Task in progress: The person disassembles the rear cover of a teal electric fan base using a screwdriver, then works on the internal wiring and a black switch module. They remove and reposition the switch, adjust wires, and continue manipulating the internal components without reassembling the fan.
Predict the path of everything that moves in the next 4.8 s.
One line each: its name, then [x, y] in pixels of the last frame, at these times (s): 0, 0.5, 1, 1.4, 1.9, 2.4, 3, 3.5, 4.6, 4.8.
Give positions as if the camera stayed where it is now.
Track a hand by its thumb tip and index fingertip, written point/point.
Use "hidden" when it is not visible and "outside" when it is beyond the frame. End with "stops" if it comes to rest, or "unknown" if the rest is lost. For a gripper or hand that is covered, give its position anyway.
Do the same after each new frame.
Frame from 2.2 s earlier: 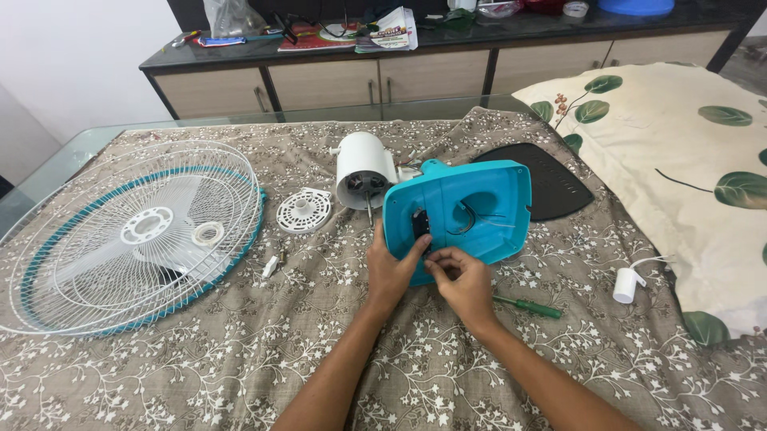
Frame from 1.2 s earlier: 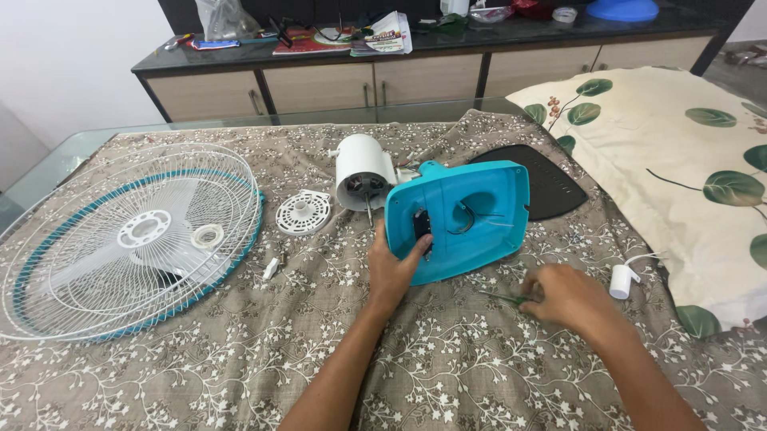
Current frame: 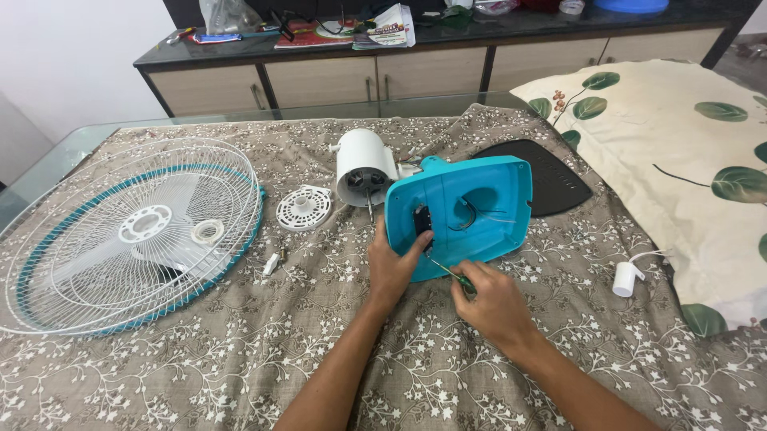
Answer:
green-handled screwdriver: [459, 279] [457, 278] [456, 278] [453, 281] [453, 281] [448, 278] [444, 278] [444, 286] [449, 278] [448, 277]
right hand: [455, 284]/[453, 272] [454, 283]/[453, 271] [452, 284]/[451, 272] [447, 281]/[446, 267] [450, 281]/[448, 270] [445, 283]/[448, 269] [442, 278]/[451, 290] [448, 274]/[435, 285] [445, 271]/[449, 272] [440, 276]/[449, 271]

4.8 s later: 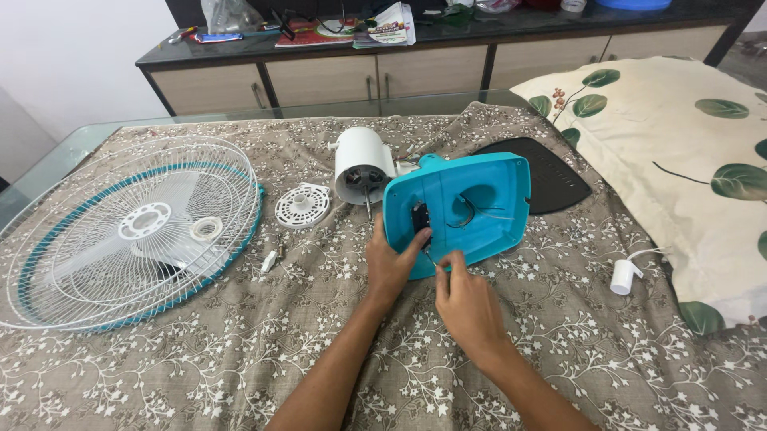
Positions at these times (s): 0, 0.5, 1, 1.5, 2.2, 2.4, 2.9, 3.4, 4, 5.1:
right hand: [436, 272]/[445, 267] [439, 275]/[440, 268] [439, 267]/[445, 277] [438, 269]/[445, 270] [438, 272]/[441, 267] [438, 266]/[426, 271] [435, 271]/[441, 269] [435, 273]/[439, 277] [437, 265]/[432, 272] [437, 269]/[444, 271]

